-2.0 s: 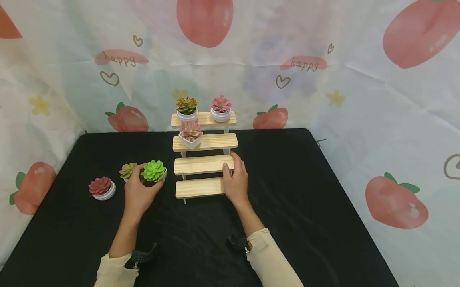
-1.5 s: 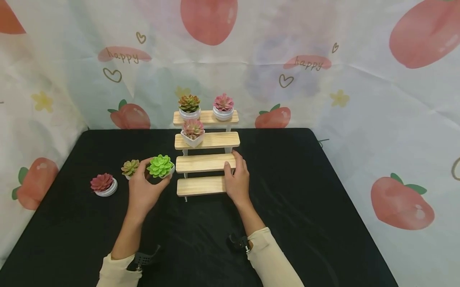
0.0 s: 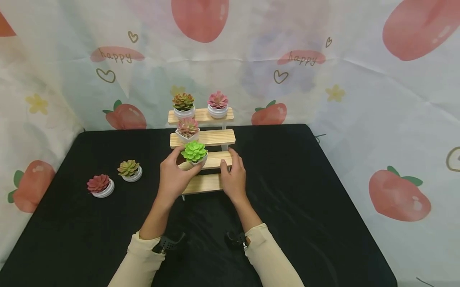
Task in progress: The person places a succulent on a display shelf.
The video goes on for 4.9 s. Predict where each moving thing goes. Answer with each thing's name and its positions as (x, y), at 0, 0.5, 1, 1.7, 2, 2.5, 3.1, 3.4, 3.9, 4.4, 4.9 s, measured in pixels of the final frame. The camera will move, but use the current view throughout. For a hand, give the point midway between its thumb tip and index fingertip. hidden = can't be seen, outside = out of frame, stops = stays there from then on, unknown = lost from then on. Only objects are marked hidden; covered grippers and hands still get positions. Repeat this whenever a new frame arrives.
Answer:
bright green succulent in white pot: (195, 154) (203, 148) (208, 145) (214, 138) (216, 135) (218, 130) stops
left hand: (206, 154) (214, 148) (219, 144) (224, 138) (225, 136) (228, 132) (230, 129) (228, 129) (225, 131) (221, 140) (220, 153)

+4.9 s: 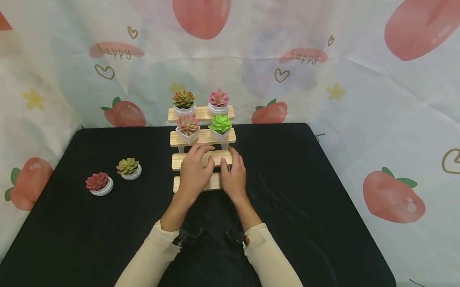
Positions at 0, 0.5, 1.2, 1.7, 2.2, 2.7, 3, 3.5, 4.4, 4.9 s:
dark red succulent in round white pot: (99, 184) (99, 184) (99, 184) (99, 184) (101, 183) (101, 184) (101, 184) (103, 182) (113, 167) (137, 163)
left hand: (220, 152) (197, 165) (159, 175) (113, 171) (113, 178) (112, 181) (113, 181) (114, 178) (126, 163) (150, 159)

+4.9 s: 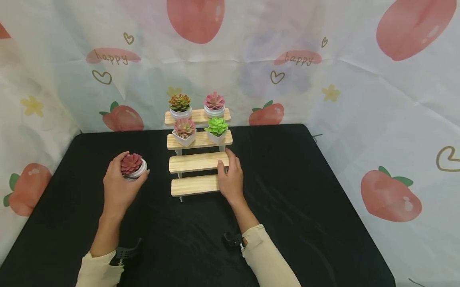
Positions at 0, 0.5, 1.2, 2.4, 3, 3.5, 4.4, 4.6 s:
dark red succulent in round white pot: (134, 166) (154, 159) (177, 157) (187, 158) stops
left hand: (147, 162) (169, 157) (191, 155) (200, 156) (200, 156) (200, 157) (195, 160) (191, 162)

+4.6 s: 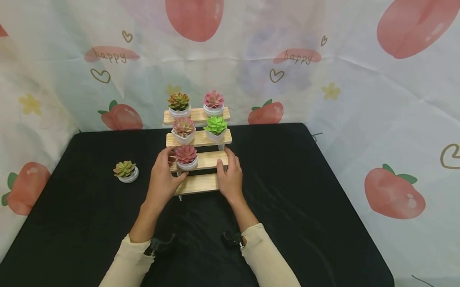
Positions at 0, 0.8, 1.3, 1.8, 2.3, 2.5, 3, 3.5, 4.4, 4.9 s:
olive green succulent in round white pot: (126, 171) (126, 171) (126, 171) (126, 171) (125, 171) (125, 171) (125, 171) (126, 169) (136, 159) (149, 151)
left hand: (190, 161) (160, 165) (134, 168) (133, 171) (136, 169) (137, 169) (137, 170) (137, 167) (149, 156) (165, 149)

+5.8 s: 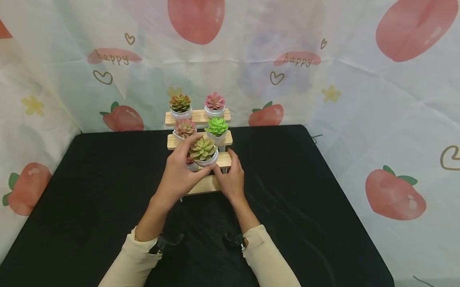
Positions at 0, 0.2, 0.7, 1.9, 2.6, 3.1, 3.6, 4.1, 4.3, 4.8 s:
olive green succulent in round white pot: (204, 151) (215, 152) (223, 155) stops
left hand: (216, 151) (225, 152) (233, 154) (229, 152) (228, 156) (223, 163) (220, 189) (185, 208) (177, 217) (180, 222)

